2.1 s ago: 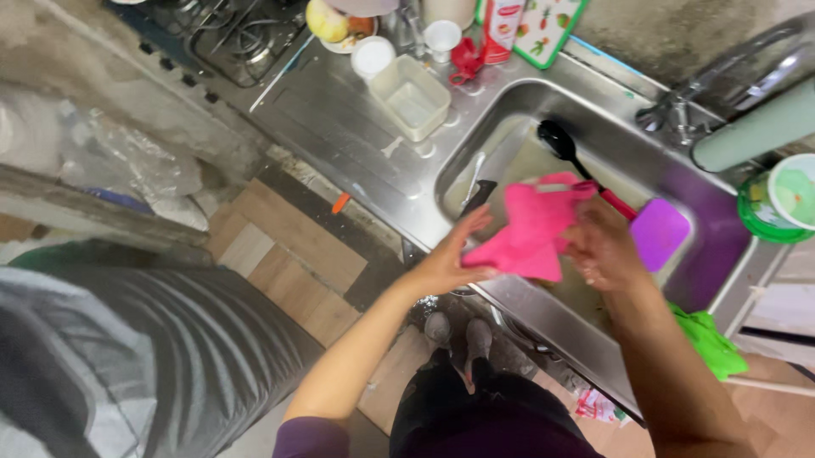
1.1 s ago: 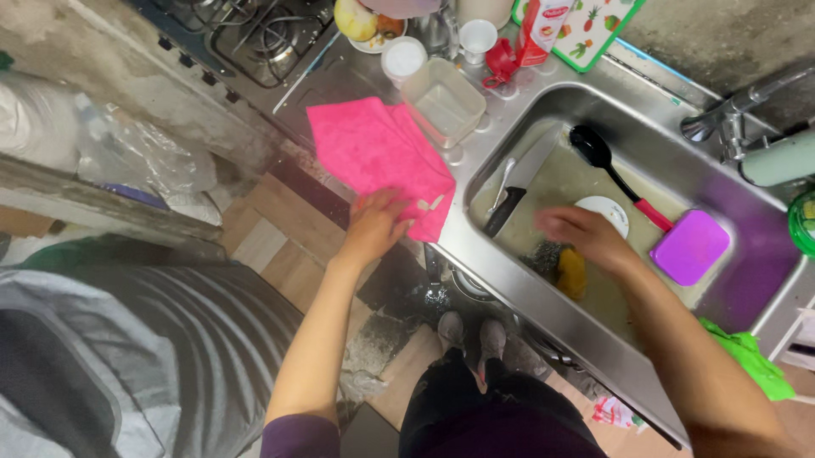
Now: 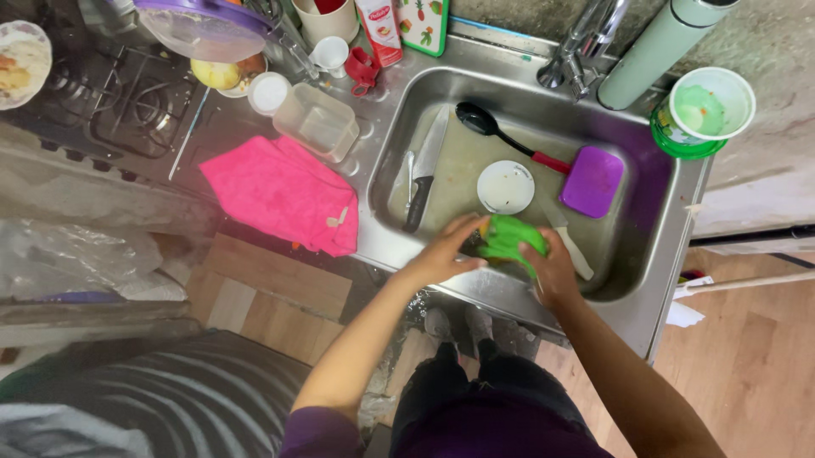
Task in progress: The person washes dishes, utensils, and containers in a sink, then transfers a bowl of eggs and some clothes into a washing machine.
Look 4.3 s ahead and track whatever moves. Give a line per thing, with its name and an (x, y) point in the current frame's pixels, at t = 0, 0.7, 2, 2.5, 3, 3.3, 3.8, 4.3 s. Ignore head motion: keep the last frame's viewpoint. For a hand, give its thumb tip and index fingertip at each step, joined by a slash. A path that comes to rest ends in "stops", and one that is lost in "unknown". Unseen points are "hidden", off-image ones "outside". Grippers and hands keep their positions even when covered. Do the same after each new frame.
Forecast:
green cloth: (512, 242) (524, 180) (443, 183) stops
small white saucer: (506, 187) (506, 187) (509, 154) (504, 161) (516, 150) (517, 159) (541, 143) (537, 141)
left hand: (481, 266)/(484, 217) (495, 193)/(496, 173) (468, 189)/(450, 150) (492, 153)/(491, 148) (503, 154)/(504, 148) (513, 149)/(527, 149) (545, 137)/(545, 121) (524, 149)/(532, 132)
right hand: (522, 245)/(528, 233) (526, 163)/(517, 172) (540, 155)/(539, 154) (574, 81)/(597, 64) (518, 166)/(520, 140) (511, 157)/(527, 148) (547, 88)/(554, 90) (586, 82)/(580, 84)

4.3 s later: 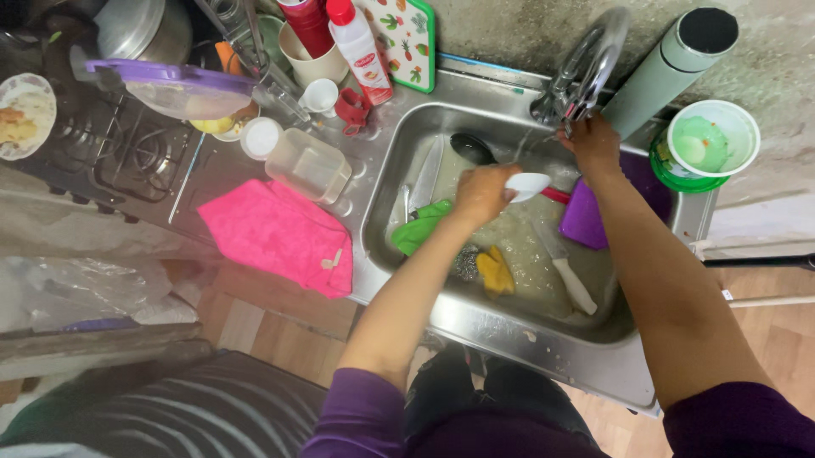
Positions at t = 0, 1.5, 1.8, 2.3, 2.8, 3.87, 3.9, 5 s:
small white saucer: (526, 186) (292, 162) stops
black serving spoon with red handle: (486, 158) (471, 171) (492, 191) (486, 207) (499, 250) (482, 227) (480, 228) (367, 199)
yellow sponge: (494, 270) (494, 270) (494, 270) (491, 274) (515, 221) (540, 173) (537, 172) (461, 232)
left hand: (514, 193)/(521, 176) (465, 209)/(451, 193) (486, 209)/(487, 210) (463, 230)/(460, 230) (482, 259)/(466, 266) (473, 235)/(465, 250) (474, 237)/(466, 250) (376, 229)/(370, 234)
right hand: (577, 118)/(572, 118) (480, 225)/(474, 213) (525, 230)/(517, 221) (502, 292)/(476, 270) (513, 226)/(515, 198) (533, 145)/(526, 146) (529, 142)/(525, 143) (412, 223)/(399, 218)

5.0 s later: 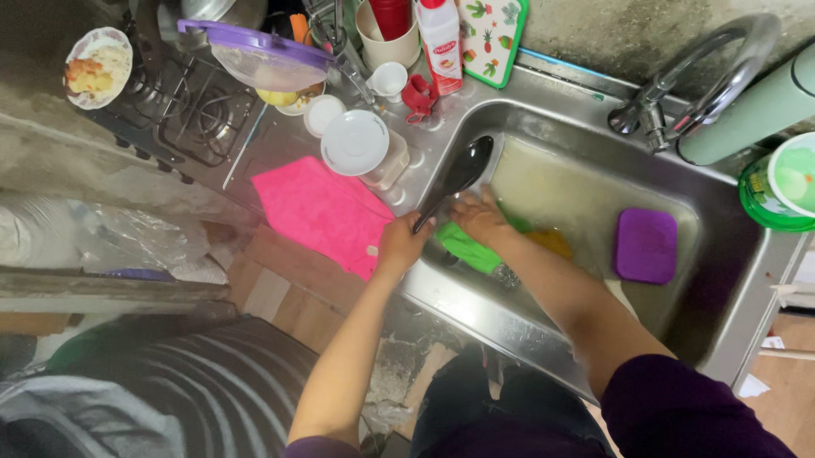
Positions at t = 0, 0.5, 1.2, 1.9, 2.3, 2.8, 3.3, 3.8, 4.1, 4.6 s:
black serving spoon with red handle: (443, 193) (451, 195) (451, 187) (552, 188) (569, 200) (581, 209) (571, 214) (599, 171) (608, 169) (497, 163)
large black-handled knife: (497, 183) (497, 183) (512, 206) (589, 212) (600, 222) (608, 233) (594, 241) (617, 204) (622, 197) (528, 189)
metal fork: hidden (519, 234) (567, 234) stops
left hand: (432, 223)/(424, 227) (448, 218)/(443, 227) (452, 209)/(458, 204) (570, 189)/(578, 191) (578, 194)/(591, 199) (585, 203)/(593, 209) (573, 214)/(583, 213) (605, 191)/(613, 187) (619, 188)/(622, 190) (513, 168)/(521, 168)
right hand: (463, 221)/(449, 214) (546, 250)/(542, 244) (504, 233)/(516, 214) (581, 211)/(576, 199) (651, 147)/(679, 129) (606, 171)/(626, 136) (562, 162)/(565, 166) (634, 133)/(635, 138) (648, 140)/(658, 134) (568, 243)/(568, 218)

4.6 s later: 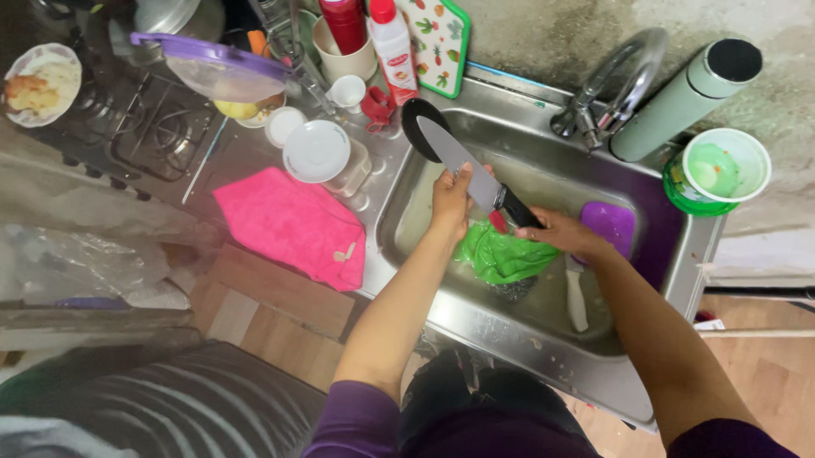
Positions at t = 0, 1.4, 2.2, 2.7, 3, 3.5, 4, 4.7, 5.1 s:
green cloth: (504, 254) (504, 254) (504, 254) (504, 254) (504, 254) (492, 248) (501, 223) (522, 213) (519, 221)
black serving spoon with red handle: (452, 163) (389, 177) (323, 26) (301, 40) (289, 46) stops
large black-handled knife: (481, 184) (405, 171) stops
left hand: (467, 167)/(475, 166) (394, 182)/(399, 172) (341, 164)/(343, 143) (325, 181)/(335, 166) (346, 180)/(358, 171) (428, 215)/(437, 209) (500, 220)/(494, 196) (529, 236)/(575, 222) (518, 224)/(525, 214)
right hand: (521, 234)/(521, 212) (426, 168)/(436, 149) (343, 1)/(342, 13) (294, 29)/(295, 40) (352, 77)/(346, 90) (511, 266)/(500, 250) (512, 231)/(517, 220) (521, 237)/(514, 224) (509, 240)/(506, 228)

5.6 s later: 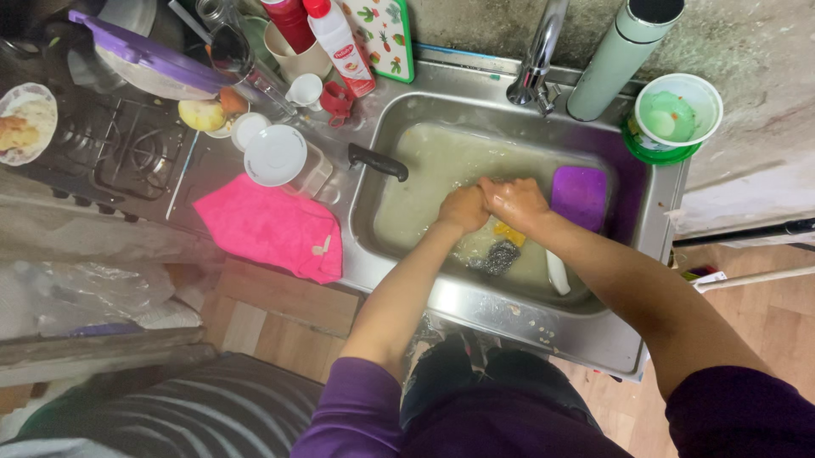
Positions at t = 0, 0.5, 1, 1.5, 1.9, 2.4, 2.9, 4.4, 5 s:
green cloth: (480, 205) (475, 218) (450, 199) (458, 193) (407, 259) (374, 267) stops
white-handled knife: (555, 265) (555, 265) (555, 265) (555, 265) hidden hidden hidden (456, 211) (469, 211)
metal fork: (498, 205) (498, 205) (498, 205) (498, 205) (498, 205) (485, 201) (506, 189) (449, 207) (470, 201)
yellow sponge: (509, 232) (509, 232) (509, 232) (509, 232) (509, 232) (509, 232) (509, 232) (505, 227) (512, 193)
left hand: (482, 209)/(480, 204) (494, 223)/(486, 224) (421, 198)/(422, 190) (374, 195)/(369, 191) (332, 231)/(334, 221) (333, 238)/(328, 224) (385, 233)/(387, 223) (454, 209)/(459, 209) (477, 209)/(475, 192)
right hand: (490, 200)/(493, 189) (478, 207)/(470, 198) (494, 197)/(489, 183) (564, 135)/(571, 129) (458, 259)/(446, 254) (486, 211)/(488, 196) (512, 212)/(519, 206) (503, 215)/(499, 203) (517, 181)/(515, 177)

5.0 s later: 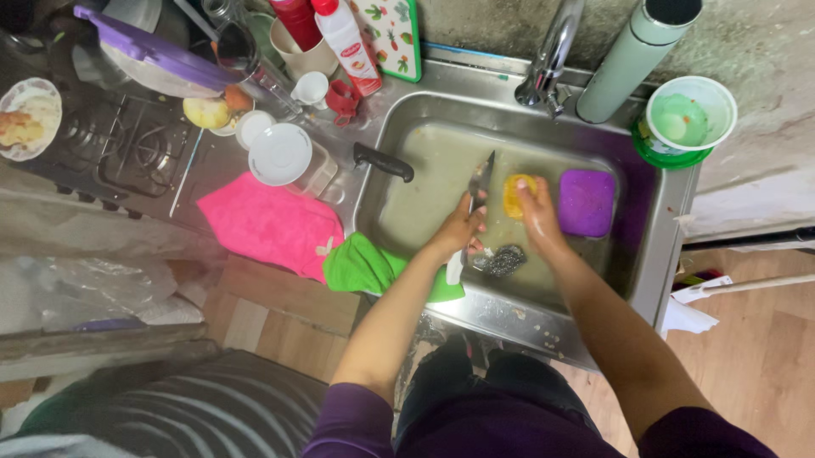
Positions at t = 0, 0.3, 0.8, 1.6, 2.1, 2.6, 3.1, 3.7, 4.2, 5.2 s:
white-handled knife: (472, 214) (467, 254) (485, 203) (481, 202) (513, 191) (498, 183) (435, 162) (357, 118) (355, 146) (321, 161)
metal fork: (474, 204) (491, 216) (495, 194) (483, 187) (501, 167) (483, 172) (414, 164) (192, 80) (213, 57) hidden
yellow sponge: (517, 196) (503, 187) (530, 162) (487, 184) stops
chrome faucet handle: (555, 102) (555, 102) (555, 102) (554, 98) (551, 103) (549, 100) (539, 99) stops
left hand: (482, 212)/(480, 195) (494, 226)/(495, 227) (493, 221)/(488, 219) (481, 212)/(465, 180) (514, 178)/(521, 172) (497, 175)/(507, 175) (426, 167)/(435, 174) (214, 83)/(214, 82) (225, 62)/(232, 62) (290, 153)/(283, 140)
right hand: (522, 184)/(520, 179) (493, 184)/(502, 177) (528, 154)/(528, 146) (538, 116)/(568, 83) (547, 118)/(549, 109) (540, 105)/(552, 105) (488, 182)/(481, 183) (423, 137)/(421, 131) (414, 160)/(413, 152) (451, 199)/(451, 194)

